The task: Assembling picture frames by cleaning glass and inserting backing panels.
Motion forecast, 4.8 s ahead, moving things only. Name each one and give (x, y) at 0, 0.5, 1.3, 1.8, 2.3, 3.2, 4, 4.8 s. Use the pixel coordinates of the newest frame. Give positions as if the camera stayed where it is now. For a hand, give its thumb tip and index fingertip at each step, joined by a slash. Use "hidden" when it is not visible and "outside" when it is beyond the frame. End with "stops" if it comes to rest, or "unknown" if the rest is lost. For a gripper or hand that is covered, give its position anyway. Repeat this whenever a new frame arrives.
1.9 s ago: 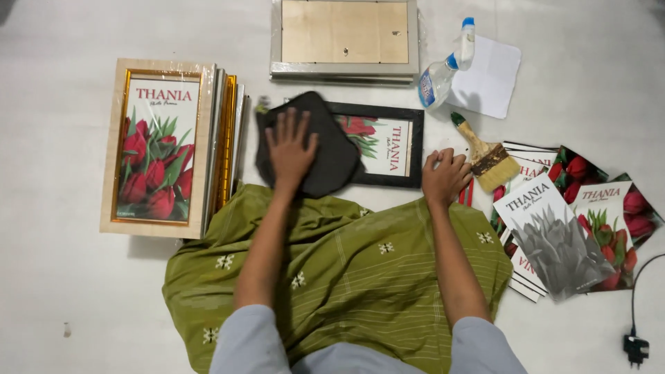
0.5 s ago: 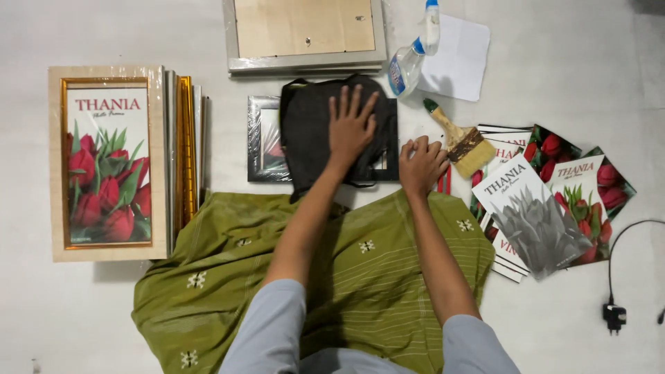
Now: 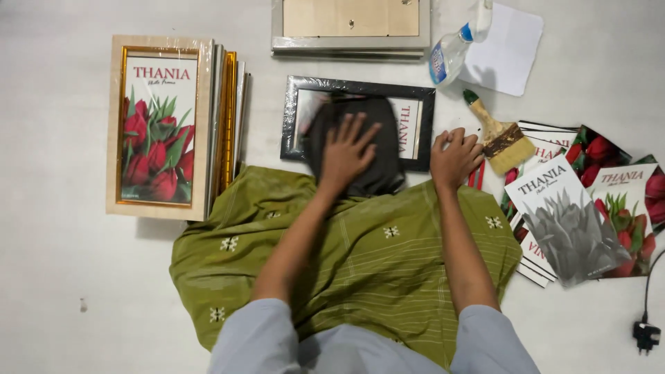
black cleaning cloth: (355, 143) (300, 126) (380, 124) (292, 137) (354, 144) (373, 145) (348, 134) (303, 130)
left hand: (373, 147)/(379, 125) (328, 123)/(327, 99) (403, 106)/(401, 79) (309, 128)/(298, 103) (384, 142)/(382, 113) (406, 147)/(404, 120) (379, 127)/(372, 100) (320, 113)/(311, 90)

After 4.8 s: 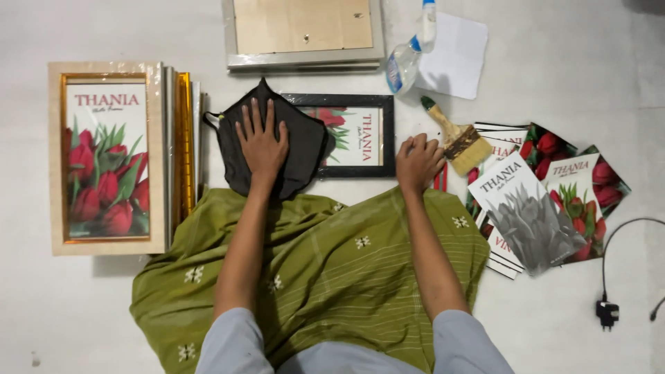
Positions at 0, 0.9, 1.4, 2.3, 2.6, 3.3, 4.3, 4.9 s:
black cleaning cloth: (268, 140) (272, 159) (343, 159) (299, 128) (348, 128) (280, 170) (270, 142) (355, 162)
left hand: (285, 122)/(274, 99) (293, 154)/(290, 133) (385, 167)/(394, 145) (343, 110)/(334, 87) (376, 116)/(380, 92) (295, 163)/(289, 137) (298, 111)/(292, 90) (394, 155)/(411, 136)

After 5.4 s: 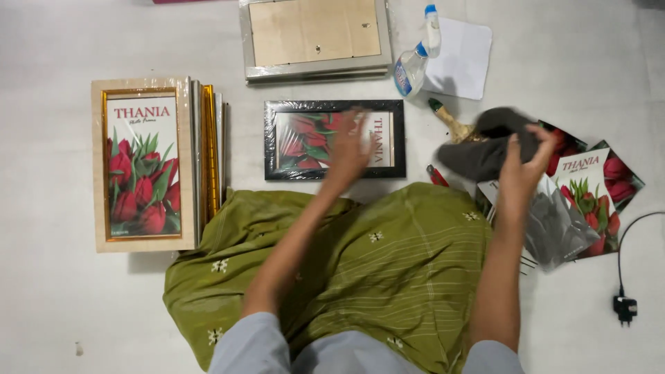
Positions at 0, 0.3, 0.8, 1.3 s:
black cleaning cloth: (490, 145) (495, 125) stops
left hand: (375, 133)/(368, 111) (347, 168)/(334, 148) (285, 153)/(279, 141) (281, 136)/(257, 139)
right hand: (502, 135)/(522, 122) (419, 145)/(432, 128) (351, 166)/(350, 155) (386, 145)/(400, 143)

